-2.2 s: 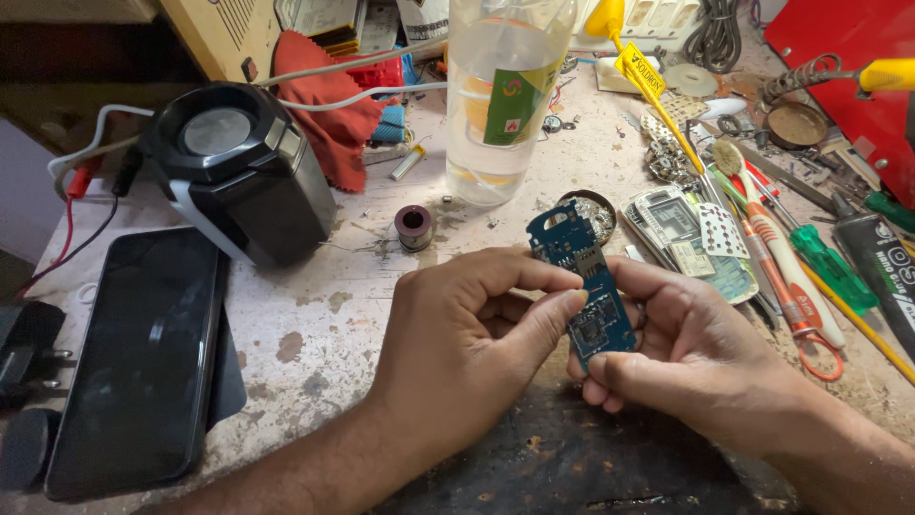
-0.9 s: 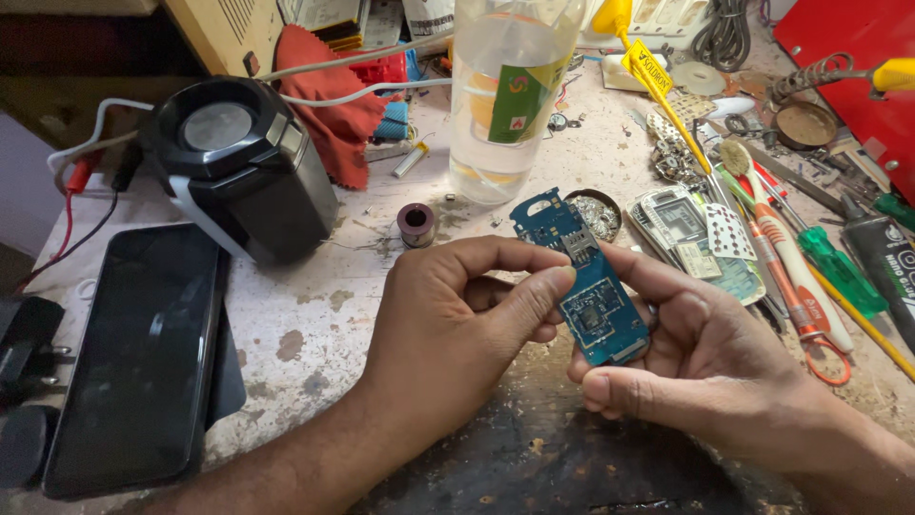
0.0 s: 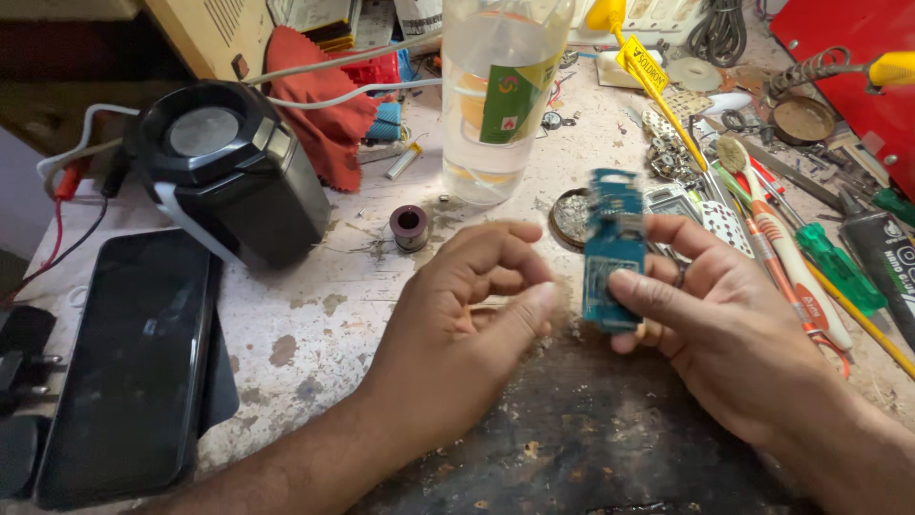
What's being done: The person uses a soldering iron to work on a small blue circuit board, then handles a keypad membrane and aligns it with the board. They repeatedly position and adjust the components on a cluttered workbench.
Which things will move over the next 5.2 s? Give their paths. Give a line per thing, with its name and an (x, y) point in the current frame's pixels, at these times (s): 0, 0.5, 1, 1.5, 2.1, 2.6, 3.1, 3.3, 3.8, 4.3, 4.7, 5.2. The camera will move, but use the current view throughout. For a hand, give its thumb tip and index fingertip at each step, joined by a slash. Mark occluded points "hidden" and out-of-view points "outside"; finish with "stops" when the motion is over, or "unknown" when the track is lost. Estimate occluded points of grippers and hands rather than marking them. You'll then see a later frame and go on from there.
small blue circuit board: (613, 250) (715, 219) (732, 153) (717, 129) (711, 125) (718, 126) (720, 127) (720, 128) (718, 130) (717, 131) (716, 133) (715, 144)
left hand: (550, 297)/(549, 286) (560, 296)/(560, 301) (640, 161)/(640, 187) (647, 137)/(638, 136) (651, 136)/(641, 140) (653, 144)/(645, 146) (655, 151)/(644, 151) (655, 153)/(645, 151) (655, 155)/(645, 152) (654, 156)/(642, 152) (658, 155)/(647, 151) (674, 161)/(666, 162)
right hand: (618, 278)/(607, 233) (698, 235)/(703, 185) (733, 159)/(734, 141) (723, 131)/(744, 73) (711, 135)/(744, 66) (710, 141)/(754, 62) (711, 143)/(757, 63) (711, 144)/(757, 63) (714, 144)/(752, 66) (713, 144)/(749, 69) (713, 144)/(747, 69) (713, 157)/(738, 71)

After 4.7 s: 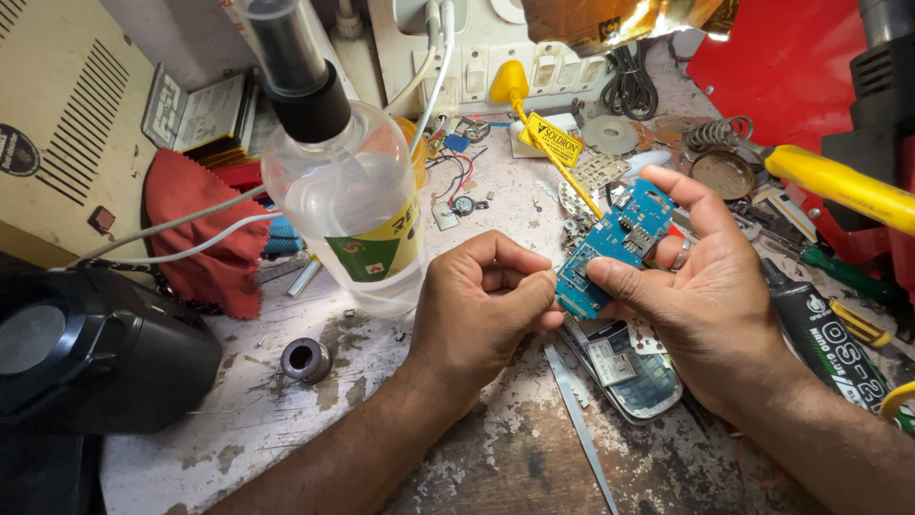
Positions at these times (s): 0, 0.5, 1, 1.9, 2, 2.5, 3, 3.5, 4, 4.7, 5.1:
small blue circuit board: (613, 249) (616, 258) (615, 258) (619, 264) (620, 265) (620, 262) (634, 244) (631, 243) (637, 241) stops
left hand: (555, 280)/(546, 272) (567, 295)/(560, 293) (558, 282)/(553, 278) (564, 301)/(562, 294) (566, 302)/(562, 296) (568, 306)/(564, 299) (552, 269)/(551, 266) (550, 275)/(578, 257) (582, 280)/(585, 295) (566, 272)/(580, 295) (568, 277)/(581, 295)
right hand: (607, 268)/(638, 176) (612, 279)/(631, 174) (613, 284)/(637, 175) (623, 285)/(635, 176) (623, 285)/(632, 179) (623, 286)/(640, 176) (637, 272)/(653, 161) (637, 267)/(656, 164) (629, 269)/(670, 165) (635, 268)/(680, 173) (635, 263)/(678, 168)

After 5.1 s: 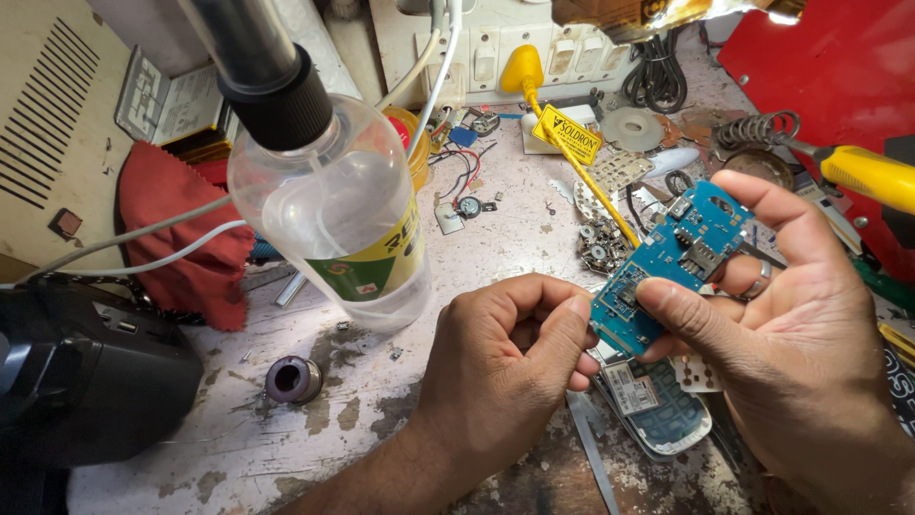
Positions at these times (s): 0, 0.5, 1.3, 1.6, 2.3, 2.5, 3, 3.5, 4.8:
small blue circuit board: (668, 267) (668, 265) (664, 266) (667, 266) (654, 301) (652, 341) (537, 459) (528, 450) (528, 450)
left hand: (585, 307)/(598, 326) (590, 318)/(599, 322) (590, 318)/(603, 320) (593, 318)/(605, 321) (564, 308)/(556, 290) (518, 373)/(519, 356) outside/(460, 486) outside (562, 496)/(567, 487)
right hand: (661, 292)/(716, 184) (661, 292)/(716, 181) (664, 288)/(704, 185) (665, 289)/(709, 182) (672, 322)/(728, 230) (657, 381)/(723, 280) outside/(533, 409) (585, 434)/(571, 395) (646, 445)/(644, 413)

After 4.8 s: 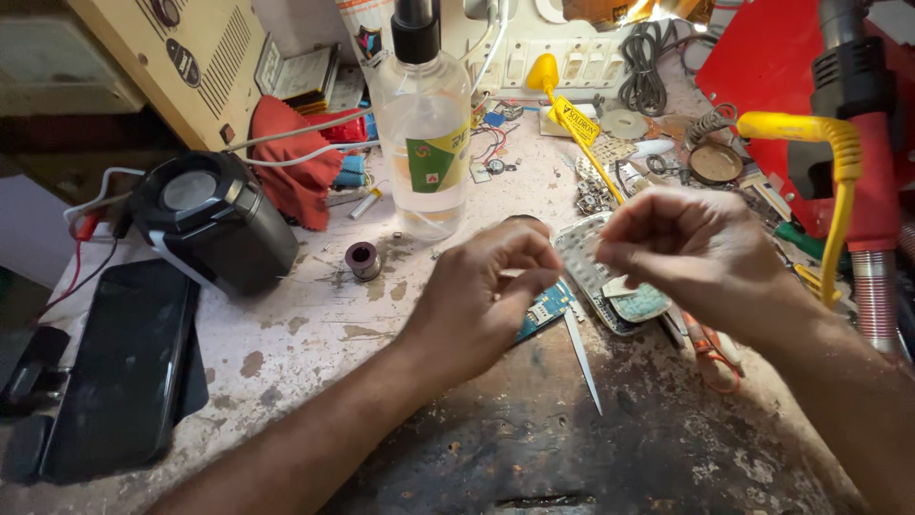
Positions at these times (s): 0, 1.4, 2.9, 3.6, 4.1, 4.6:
yellow-handled soldering iron: (765, 126) (765, 126) (765, 126) (765, 126) (765, 126) (727, 169)
left hand: (545, 276)/(549, 272) (492, 329)/(494, 324) (490, 332)/(488, 314) (487, 346)/(485, 327) (446, 342)/(442, 328) (447, 340)/(439, 330)
right hand: (605, 261)/(606, 250) (533, 321)/(546, 282) (532, 316)/(533, 270) (526, 318)/(519, 280) (763, 180)/(771, 180) (743, 151)/(745, 142)

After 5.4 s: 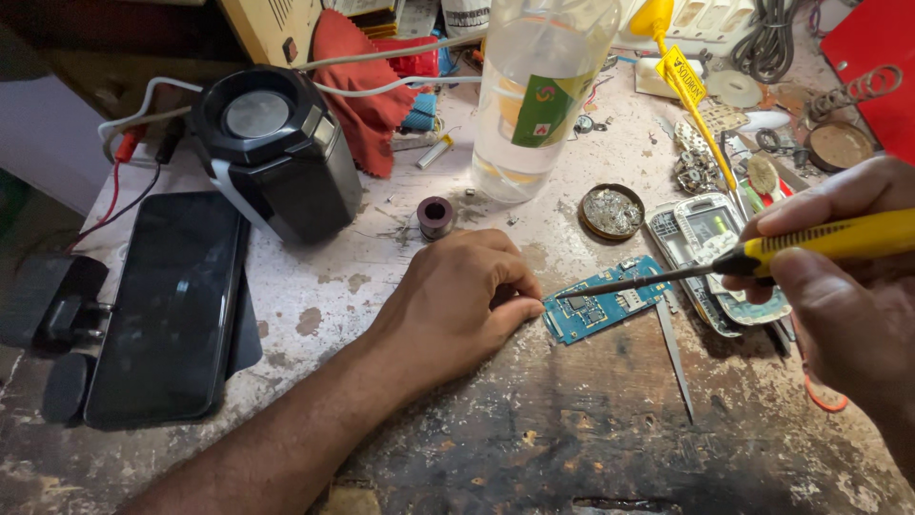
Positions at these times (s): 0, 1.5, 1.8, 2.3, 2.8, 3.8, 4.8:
yellow-handled soldering iron: (791, 250) (783, 245) (803, 239) (791, 235) (782, 239) stops
right hand: (790, 251)/(801, 218) (773, 235)/(770, 227) (788, 220)/(801, 220) (786, 219)/(785, 217) (772, 217)/(765, 216) stops

